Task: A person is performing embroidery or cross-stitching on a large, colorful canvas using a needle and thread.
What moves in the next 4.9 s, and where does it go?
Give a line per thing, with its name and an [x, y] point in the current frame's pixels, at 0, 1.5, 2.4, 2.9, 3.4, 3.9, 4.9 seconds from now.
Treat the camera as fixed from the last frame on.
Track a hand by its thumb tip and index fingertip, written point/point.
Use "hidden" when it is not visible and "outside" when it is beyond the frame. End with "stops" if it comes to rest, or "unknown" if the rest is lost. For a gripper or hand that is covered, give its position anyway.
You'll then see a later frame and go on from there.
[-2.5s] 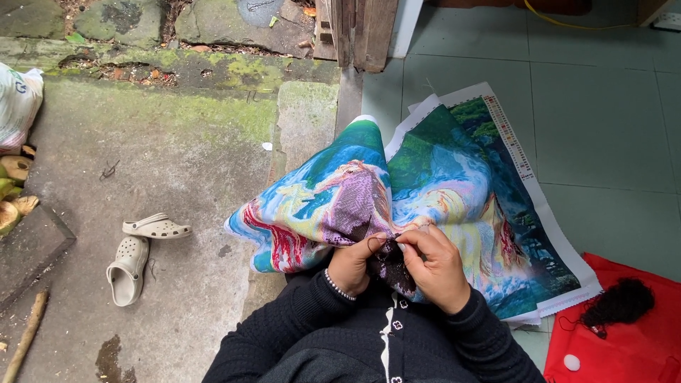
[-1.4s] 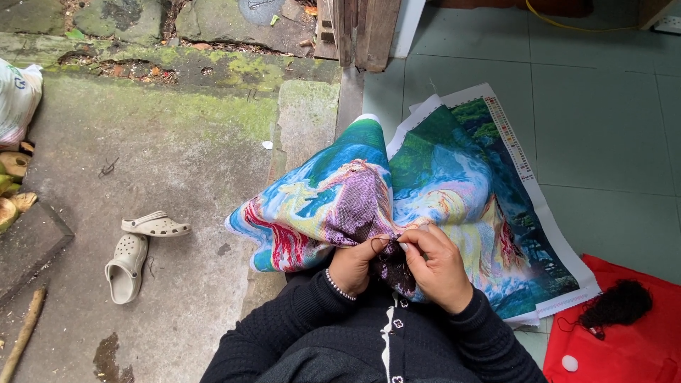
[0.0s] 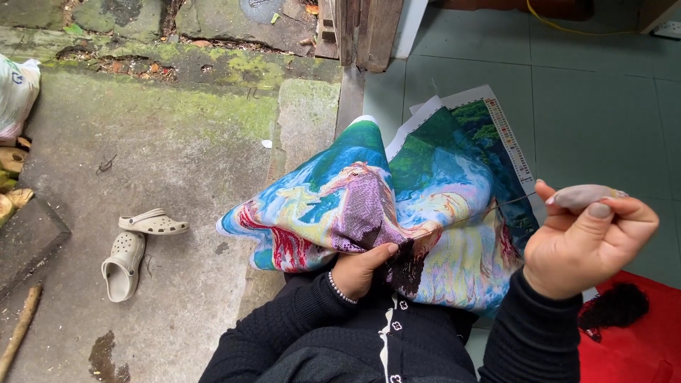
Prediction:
needle with dark thread: [545, 194] [399, 241] [390, 246] [535, 241] [434, 241] [405, 244] [403, 247]
left hand: [394, 246]/[397, 233] [391, 239]/[391, 221] [395, 246]/[397, 220] [390, 238]/[389, 219] [391, 243]/[391, 223] [393, 244]/[396, 226] [397, 248]/[406, 230]
right hand: [606, 196]/[609, 202] [409, 247]/[403, 241] [400, 246]/[386, 241] [605, 270]/[615, 271] [444, 247]/[442, 240] [415, 253]/[408, 242] [414, 254]/[408, 246]

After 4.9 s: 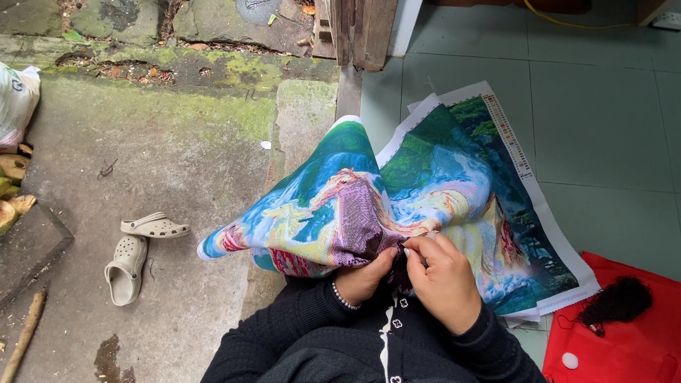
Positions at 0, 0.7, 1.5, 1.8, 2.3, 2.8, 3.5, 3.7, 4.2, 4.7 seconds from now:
left hand: [395, 247]/[404, 228] [391, 244]/[396, 227] [394, 246]/[402, 228] [391, 239]/[394, 221] [388, 239]/[389, 222] [389, 240]/[392, 222] [390, 242]/[391, 222] [390, 241]/[391, 223] [390, 242]/[392, 224] [393, 244]/[400, 232]

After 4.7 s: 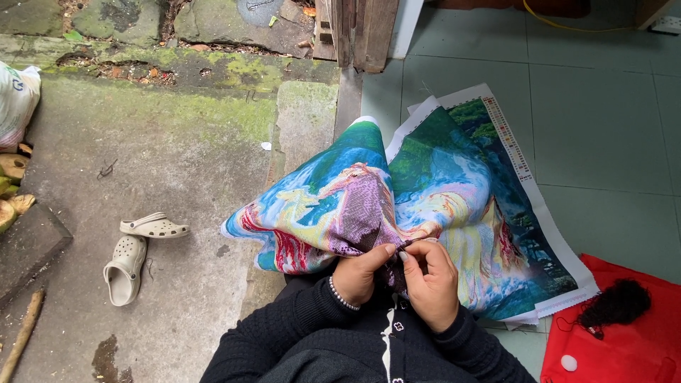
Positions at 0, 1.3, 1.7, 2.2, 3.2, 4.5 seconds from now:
left hand: [393, 246]/[400, 233] [386, 234]/[383, 213] [389, 244]/[398, 224] [389, 245]/[398, 227] [391, 242]/[400, 228] [392, 245]/[397, 234]
right hand: [407, 256]/[410, 250] outside [414, 259]/[411, 248] [411, 257]/[406, 249] stops

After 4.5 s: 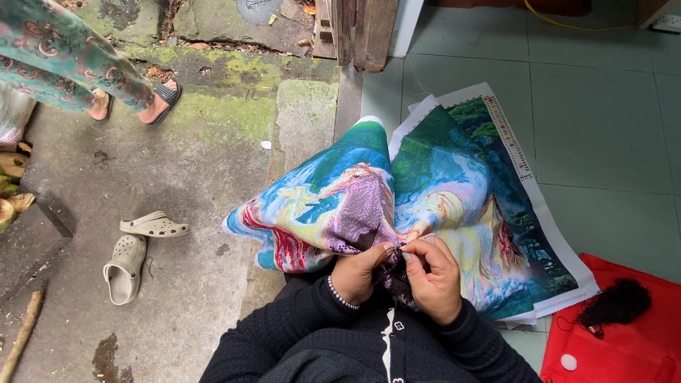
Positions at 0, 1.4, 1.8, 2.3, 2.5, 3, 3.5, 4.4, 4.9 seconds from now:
needle with dark thread: [399, 248] [389, 251] [415, 249] [417, 260] [426, 265] [453, 286] [501, 327] [487, 293] [403, 244]
left hand: [392, 244]/[397, 234] [394, 250]/[402, 230] [396, 252]/[404, 237] [399, 256]/[410, 250] [400, 257]/[411, 246] [395, 248]/[401, 233] [386, 237]/[384, 217] [387, 242]/[390, 223] [387, 242]/[388, 224]
right hand: [408, 252]/[404, 248] [406, 255]/[389, 248] [427, 247]/[420, 245] [430, 261]/[425, 258] [441, 262]/[436, 260] [489, 297]/[481, 300] [607, 381]/[591, 375] [534, 318]/[536, 316] [412, 254]/[406, 244]

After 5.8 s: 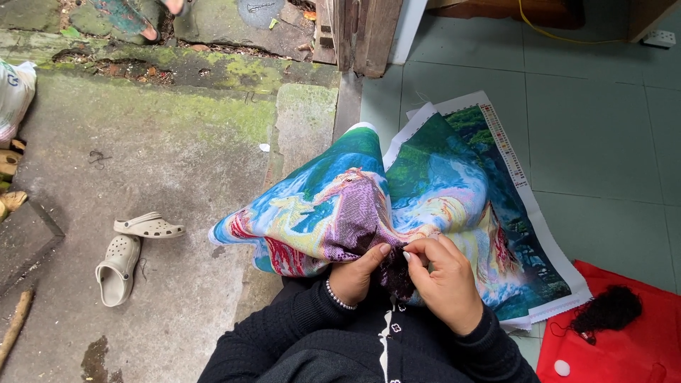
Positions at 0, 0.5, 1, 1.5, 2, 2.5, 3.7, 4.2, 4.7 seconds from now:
needle with dark thread: [402, 248] [400, 248] [400, 249] [398, 247] [397, 246] [399, 248] [447, 224] [401, 244] [400, 245]
right hand: [410, 254]/[407, 250] [411, 256]/[403, 251] [411, 256]/[403, 250] [407, 254]/[402, 248] [407, 253]/[402, 249] [406, 254]/[408, 248] [470, 226]/[465, 225] [410, 254]/[405, 244] [409, 254]/[404, 245]

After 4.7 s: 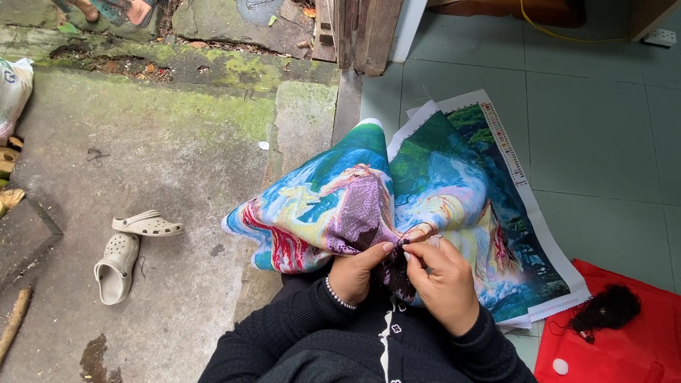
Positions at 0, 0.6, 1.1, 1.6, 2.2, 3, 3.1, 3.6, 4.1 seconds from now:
needle with dark thread: [401, 245] [399, 245] [398, 244] [398, 245] [393, 232] [531, 233] [493, 238] [405, 245] [403, 246]
right hand: [411, 254]/[406, 245] [408, 251]/[405, 248] [409, 250]/[403, 245] [408, 252]/[403, 246] [409, 250]/[395, 233] [598, 244]/[603, 246] [536, 237]/[545, 239] [411, 256]/[407, 246] [412, 255]/[405, 246]

